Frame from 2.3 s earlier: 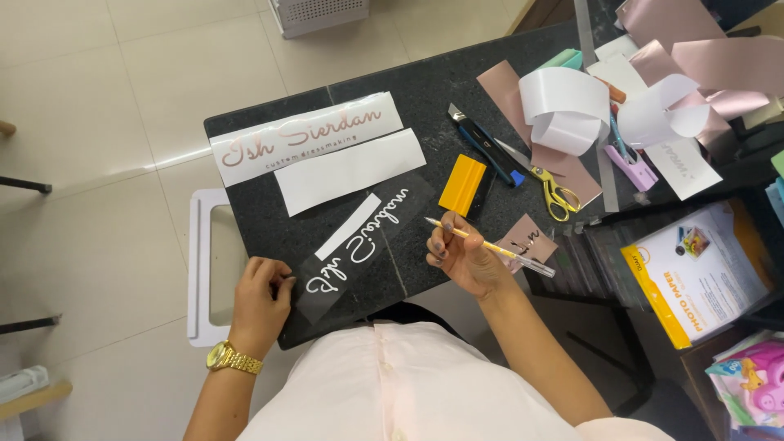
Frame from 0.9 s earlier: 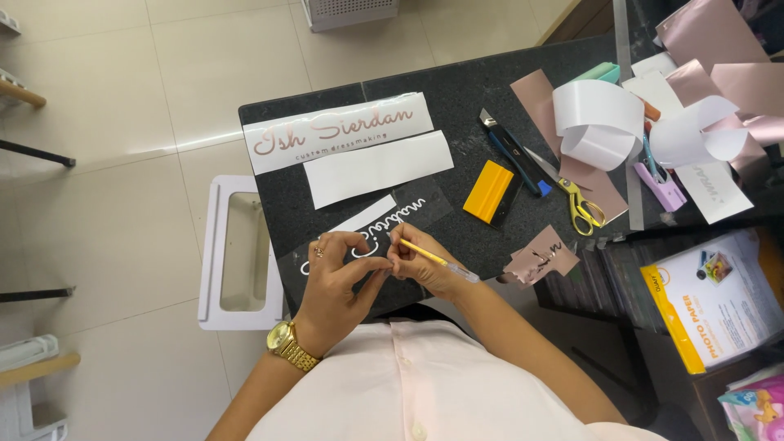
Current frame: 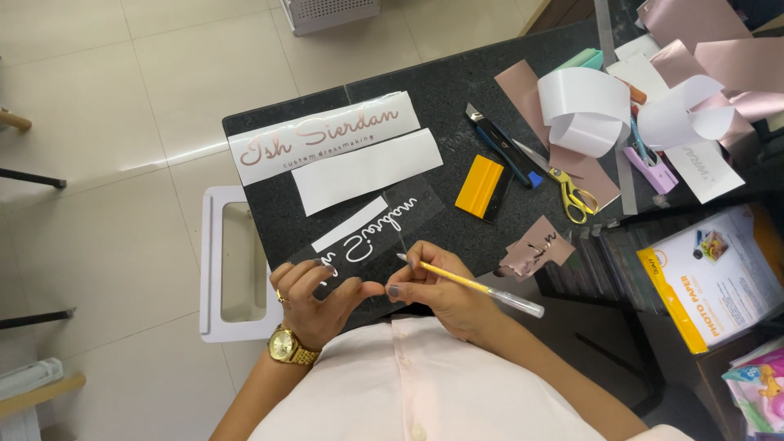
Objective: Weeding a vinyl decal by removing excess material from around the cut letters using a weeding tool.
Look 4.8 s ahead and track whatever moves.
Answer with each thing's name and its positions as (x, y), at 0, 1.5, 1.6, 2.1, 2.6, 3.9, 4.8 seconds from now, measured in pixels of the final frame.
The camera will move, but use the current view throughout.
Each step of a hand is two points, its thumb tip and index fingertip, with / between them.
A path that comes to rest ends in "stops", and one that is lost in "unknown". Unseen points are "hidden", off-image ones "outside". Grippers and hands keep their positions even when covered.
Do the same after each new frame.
yellow weeding pen: (470, 284) (554, 262) (556, 261) (560, 251) (537, 255) (461, 283) (511, 243)
clear vinyl decal sheet with white mirrored lettering: (365, 238) (365, 238) (365, 238) (359, 239) (355, 240) (348, 267) (365, 255)
left hand: (375, 285)/(353, 288) (259, 278)/(266, 289) (259, 275)/(266, 296) (282, 268)/(262, 262) (281, 271)/(273, 262) (302, 258)/(293, 257) (406, 242)/(396, 236)
right hand: (389, 293)/(412, 272) (542, 248)/(554, 242) (544, 249)/(555, 243) (544, 247)/(563, 237) (535, 247)/(549, 235) (429, 266)/(424, 256) (482, 212)/(465, 207)

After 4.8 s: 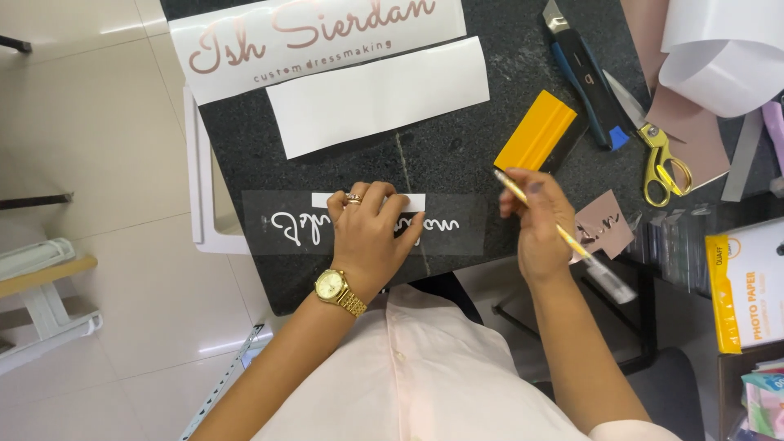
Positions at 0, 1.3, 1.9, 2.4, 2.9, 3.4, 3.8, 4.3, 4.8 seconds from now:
yellow weeding pen: (564, 235) (488, 259) (489, 256) (492, 258) (488, 255) (492, 253) (485, 257) (499, 243) (482, 258)
right hand: (533, 184)/(509, 170) (432, 214)/(444, 229) (432, 214)/(443, 229) (433, 214)/(443, 229) (432, 215)/(441, 227) (433, 214)/(440, 223) (430, 213)/(437, 225) (434, 211)/(443, 219) (430, 211)/(437, 224)

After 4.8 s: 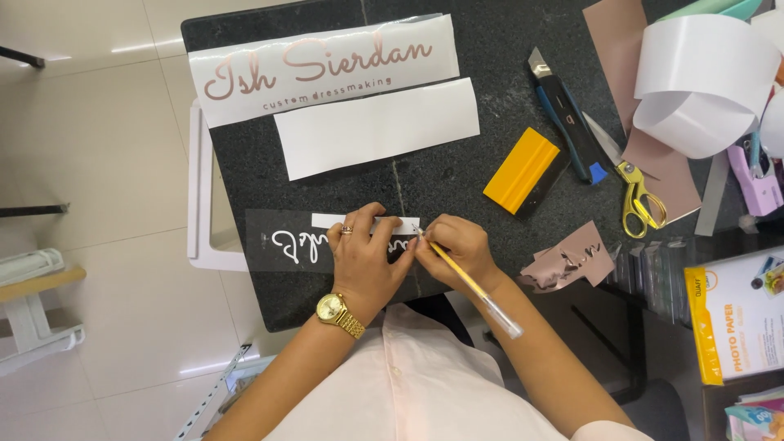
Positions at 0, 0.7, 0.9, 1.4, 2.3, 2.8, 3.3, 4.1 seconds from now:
yellow weeding pen: (468, 281) (534, 205) (574, 223) (476, 280) (519, 226) (507, 289) (486, 311) (489, 302)
left hand: (412, 240)/(398, 224) (417, 239)/(400, 225) (419, 238)/(403, 222) (421, 237)/(414, 221) (413, 243)/(413, 211) (416, 243)/(402, 202) (562, 270)/(570, 260) (573, 232)/(571, 229)
right hand: (419, 234)/(426, 247) (512, 187)/(504, 176) (538, 191)/(538, 188) (426, 237)/(432, 240) (474, 201)/(469, 201) (470, 256)/(467, 247) (462, 248)/(459, 244) (468, 256)/(464, 254)

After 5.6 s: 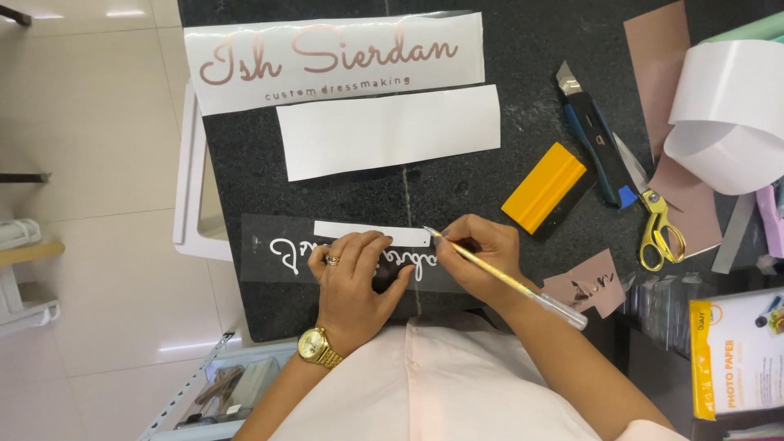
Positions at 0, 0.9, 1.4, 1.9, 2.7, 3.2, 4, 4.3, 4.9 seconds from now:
yellow weeding pen: (505, 278) (544, 213) (486, 280) (479, 282) (482, 276) (481, 276) (485, 277) (505, 243) (692, 247)
right hand: (436, 238)/(445, 243) (503, 198)/(502, 188) (410, 248)/(425, 260) (407, 247)/(421, 261) (407, 248)/(420, 258) (409, 247)/(421, 257) (412, 248)/(423, 256) (429, 237)/(434, 234) (624, 237)/(619, 240)

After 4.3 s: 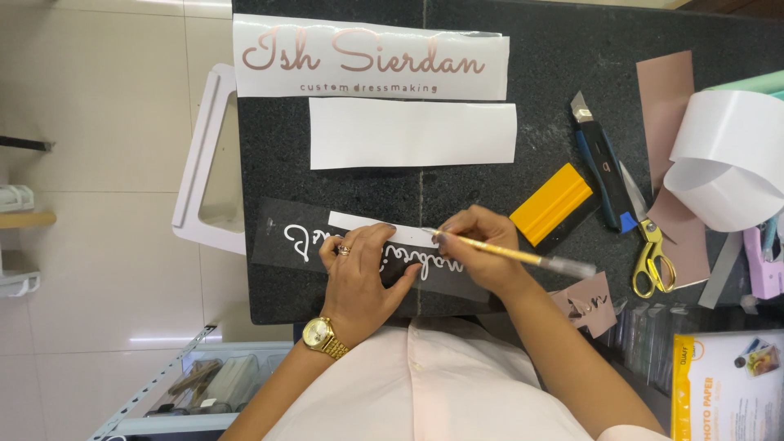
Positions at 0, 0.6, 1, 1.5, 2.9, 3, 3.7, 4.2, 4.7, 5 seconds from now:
yellow weeding pen: (511, 252) (685, 274) (686, 290) (634, 366) (472, 239) (466, 229) (474, 261) stops
left hand: (412, 265)/(395, 227) (411, 269)/(396, 227) (412, 272)/(394, 230) (413, 268)/(387, 224) (412, 272)/(385, 222) (412, 272)/(384, 226) (411, 272)/(373, 221) stops
right hand: (439, 240)/(444, 237) (623, 259)/(617, 262) (616, 274)/(612, 284) (588, 306)/(576, 301) (399, 234)/(390, 235) (395, 232)/(386, 233) (399, 240)/(409, 250) stops

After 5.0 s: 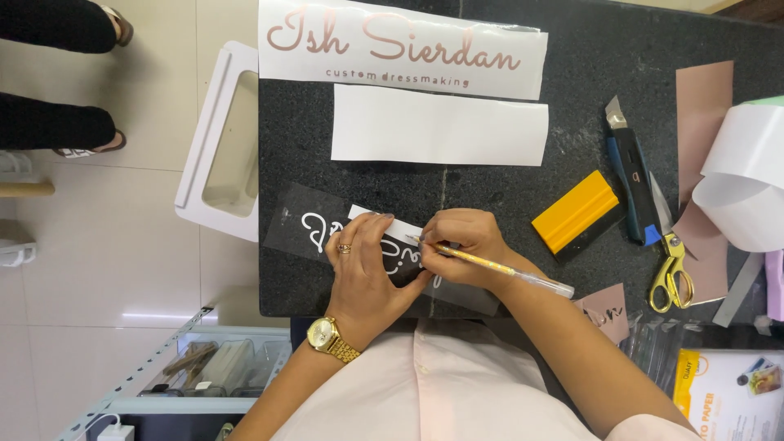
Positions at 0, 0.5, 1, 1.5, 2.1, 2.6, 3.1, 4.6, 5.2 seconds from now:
yellow weeding pen: (490, 265) (491, 267) (490, 266) (490, 264) (489, 265) (489, 263) (518, 204) (466, 261) (485, 264)
left hand: (426, 273)/(392, 217) (426, 272)/(394, 218) (428, 271)/(402, 230) (429, 272)/(402, 228) (429, 272)/(401, 230) (429, 273)/(402, 239) (425, 273)/(389, 232) (385, 249)/(364, 213) (380, 250)/(369, 206)
right hand: (418, 239)/(431, 253) (417, 240)/(428, 253) (419, 239)/(428, 252) (416, 238)/(426, 251) (416, 239)/(426, 251) (415, 239)/(425, 251) (454, 199)/(455, 196) (415, 230)/(422, 229) (417, 231)/(414, 221)

